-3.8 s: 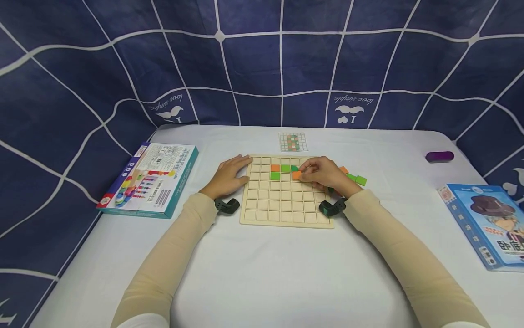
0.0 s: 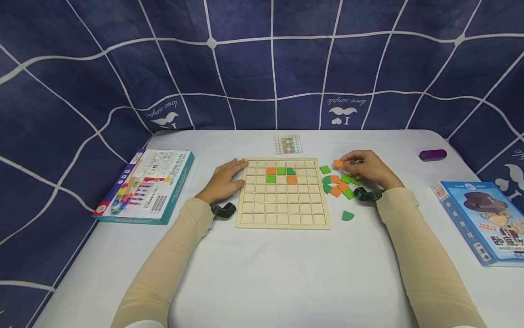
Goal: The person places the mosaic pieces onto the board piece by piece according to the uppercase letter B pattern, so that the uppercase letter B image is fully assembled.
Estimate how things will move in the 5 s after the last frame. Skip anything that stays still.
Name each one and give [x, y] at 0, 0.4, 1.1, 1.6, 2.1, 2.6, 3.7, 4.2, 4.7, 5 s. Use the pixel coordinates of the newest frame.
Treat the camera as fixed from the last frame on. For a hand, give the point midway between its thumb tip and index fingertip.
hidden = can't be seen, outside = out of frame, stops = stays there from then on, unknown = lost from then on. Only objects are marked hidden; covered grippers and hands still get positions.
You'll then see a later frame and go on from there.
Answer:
orange square tile: [338, 164] [326, 160] [300, 163] [282, 172] [271, 181] [272, 187] stops
right hand: [341, 165] [330, 161] [302, 164] [283, 173] [273, 180] [272, 188] [277, 179] [308, 154] [329, 153] [333, 154]

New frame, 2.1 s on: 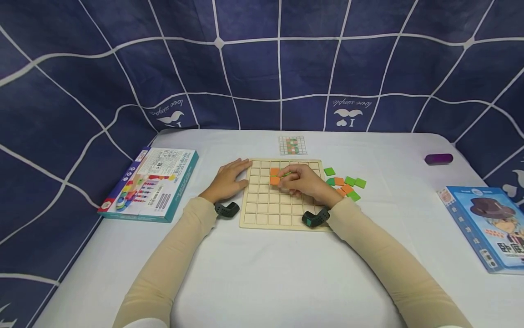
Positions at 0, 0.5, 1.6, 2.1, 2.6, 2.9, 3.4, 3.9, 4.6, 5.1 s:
light green square tile: [329, 171] [329, 171] [329, 171] [329, 171] [329, 171] [329, 171] [329, 171] [329, 171] [329, 167] [318, 166]
right hand: [277, 181] [276, 189] [280, 180] [313, 156] [333, 155] [337, 156] [336, 164] [333, 171] [332, 168] [319, 168]

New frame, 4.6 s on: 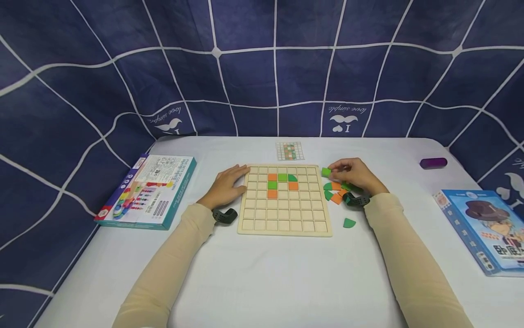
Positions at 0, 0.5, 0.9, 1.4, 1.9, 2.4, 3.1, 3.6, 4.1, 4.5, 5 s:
light green square tile: [326, 172] [315, 171] [301, 173] [286, 186] [283, 194] stops
right hand: [329, 173] [317, 173] [303, 175] [287, 188] [285, 196] [284, 197] [301, 186] [324, 195] [327, 199] [329, 193] [331, 187]

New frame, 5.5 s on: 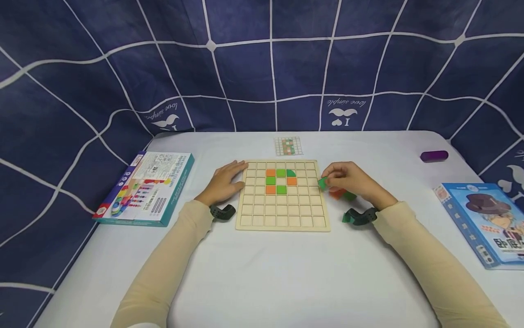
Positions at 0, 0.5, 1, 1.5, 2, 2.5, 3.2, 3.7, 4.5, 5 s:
dark green quarter-circle tile: [322, 184] [308, 185] [297, 187] [291, 189] stops
right hand: [323, 182] [309, 185] [297, 185] [291, 187] [291, 187] [292, 189] [306, 176] [339, 169] [360, 174] [362, 184]

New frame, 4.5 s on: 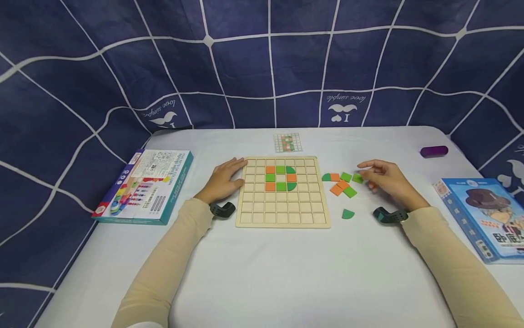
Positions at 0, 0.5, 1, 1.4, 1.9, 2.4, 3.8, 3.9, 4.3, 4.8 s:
light green square tile: [358, 179] [358, 178] [357, 177] [355, 169] [339, 171] [318, 183] [273, 193] stops
right hand: [360, 170] [362, 180] [362, 179] [359, 172] [343, 175] [321, 186] [275, 195] [274, 196] stops

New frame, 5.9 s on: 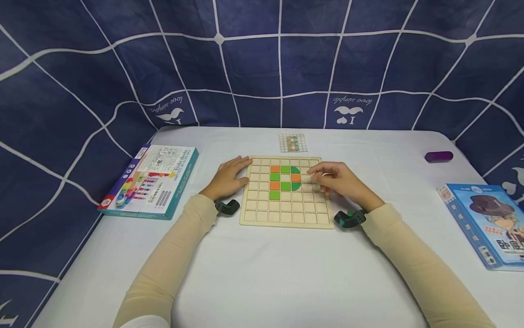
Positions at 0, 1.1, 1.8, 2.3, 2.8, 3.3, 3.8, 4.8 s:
orange square tile: [339, 178] [339, 178] [339, 178] [342, 175] [342, 175] [343, 171] [331, 163] [291, 181]
right hand: [309, 177] [349, 172] [349, 172] [347, 172] [345, 176] [345, 172] [333, 165] [292, 184]

